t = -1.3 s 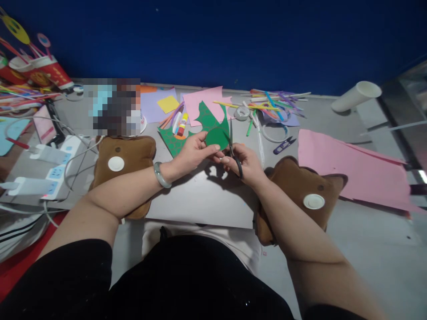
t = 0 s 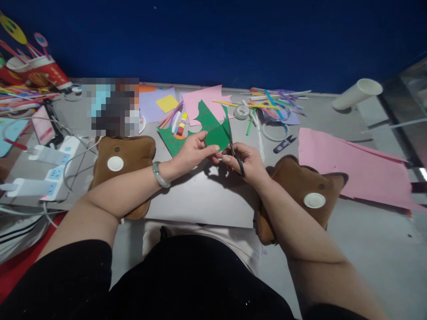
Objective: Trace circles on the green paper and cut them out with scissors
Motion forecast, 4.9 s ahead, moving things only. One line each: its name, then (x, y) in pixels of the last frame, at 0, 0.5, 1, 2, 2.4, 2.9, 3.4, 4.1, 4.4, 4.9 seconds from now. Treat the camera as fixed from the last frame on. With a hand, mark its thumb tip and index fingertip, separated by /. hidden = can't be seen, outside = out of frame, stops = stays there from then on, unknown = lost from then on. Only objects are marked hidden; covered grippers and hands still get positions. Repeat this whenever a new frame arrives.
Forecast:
left hand: (226, 147)/(214, 143) (225, 146)/(211, 143) (224, 146)/(210, 142) (219, 147)/(213, 146) (218, 148)/(212, 145) (217, 147)/(212, 145) (217, 142)/(211, 143) (219, 147)/(210, 146) (219, 146)/(211, 146) (218, 143)/(207, 144)

